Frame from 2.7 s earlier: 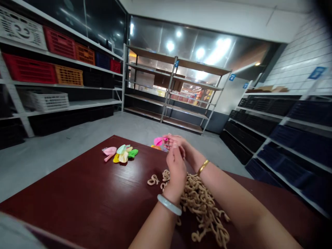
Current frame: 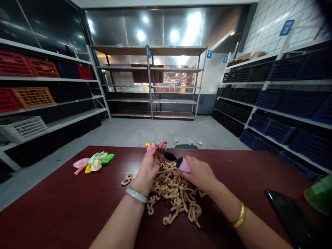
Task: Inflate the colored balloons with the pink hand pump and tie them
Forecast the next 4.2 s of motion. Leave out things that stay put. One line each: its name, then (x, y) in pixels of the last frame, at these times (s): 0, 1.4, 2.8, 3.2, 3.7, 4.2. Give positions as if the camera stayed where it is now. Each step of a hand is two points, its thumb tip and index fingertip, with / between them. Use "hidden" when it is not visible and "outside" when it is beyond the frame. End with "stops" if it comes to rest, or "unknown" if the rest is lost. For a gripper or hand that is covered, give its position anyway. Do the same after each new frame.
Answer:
bright pink balloon: (151, 148) (161, 143) (159, 146) (160, 147) (157, 151) (155, 154)
pink hand pump with black nozzle: (184, 166) (192, 169) hidden (191, 166) (189, 168) (187, 170)
left hand: (156, 145)/(158, 145) (169, 147)/(168, 147) (171, 148)/(171, 146) (168, 147)/(173, 146) (170, 149)/(172, 147) (167, 148)/(169, 151)

